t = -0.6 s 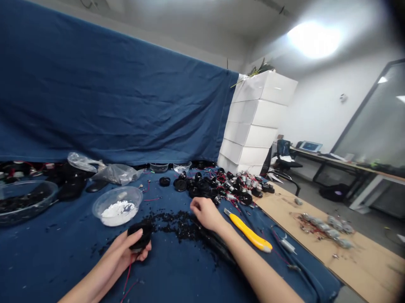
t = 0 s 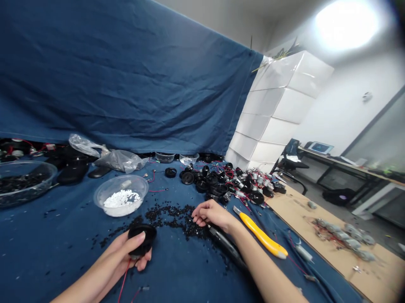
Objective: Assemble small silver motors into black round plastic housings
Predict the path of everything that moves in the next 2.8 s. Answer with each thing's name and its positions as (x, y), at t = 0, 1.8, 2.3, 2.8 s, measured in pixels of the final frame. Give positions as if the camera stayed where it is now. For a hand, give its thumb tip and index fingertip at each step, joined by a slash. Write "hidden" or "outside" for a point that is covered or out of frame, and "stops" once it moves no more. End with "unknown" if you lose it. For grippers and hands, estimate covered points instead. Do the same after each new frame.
black round housing with wired motor: (141, 240) (156, 253) stops

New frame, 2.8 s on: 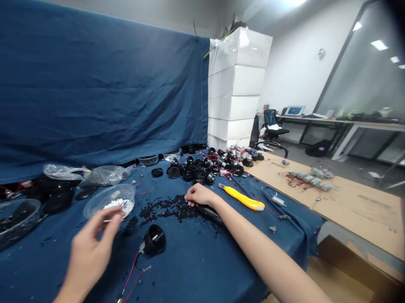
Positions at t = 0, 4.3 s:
left hand: (125, 219)/(125, 214) (164, 236)/(171, 229)

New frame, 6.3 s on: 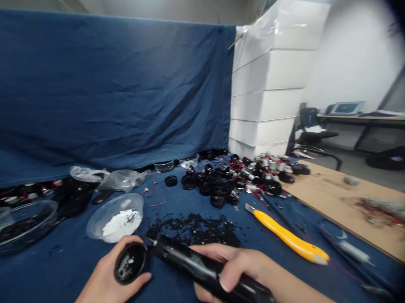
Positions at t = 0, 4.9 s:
black round housing with wired motor: (130, 263) outside
left hand: (147, 269)/(141, 246) outside

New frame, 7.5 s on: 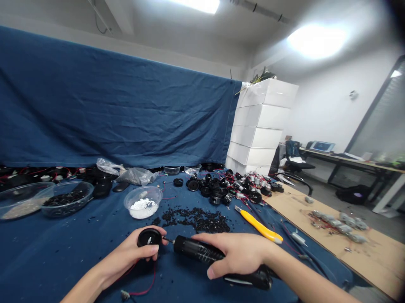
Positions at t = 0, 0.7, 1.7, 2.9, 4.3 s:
left hand: (160, 245)/(165, 232) (159, 256)/(168, 237) (162, 258)/(169, 236) (168, 256)/(170, 228) (167, 249)/(169, 226)
right hand: (211, 285)/(191, 238) (214, 291)/(193, 240) (212, 285)/(195, 234) outside/(191, 233) outside/(197, 231)

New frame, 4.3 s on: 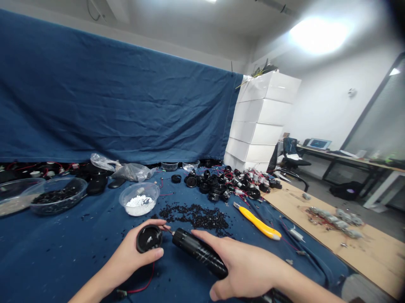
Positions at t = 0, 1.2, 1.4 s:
black electric screwdriver: (217, 263) (220, 264) (222, 274)
black round housing with wired motor: (149, 239) (153, 244) (153, 250)
left hand: (164, 248)/(167, 224) (167, 256)/(168, 227) (166, 259)/(167, 234)
right hand: outside/(195, 230) outside/(204, 236) outside/(202, 244)

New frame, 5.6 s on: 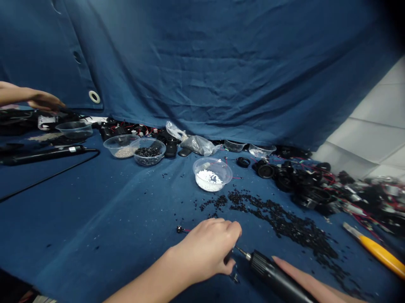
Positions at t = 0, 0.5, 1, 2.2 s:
black electric screwdriver: hidden outside outside (342, 277)
black round housing with wired motor: hidden (232, 249) (227, 226) (221, 205)
left hand: (231, 263)/(236, 246) (233, 259)/(239, 249) (235, 235)/(239, 219) (212, 184)/(231, 197)

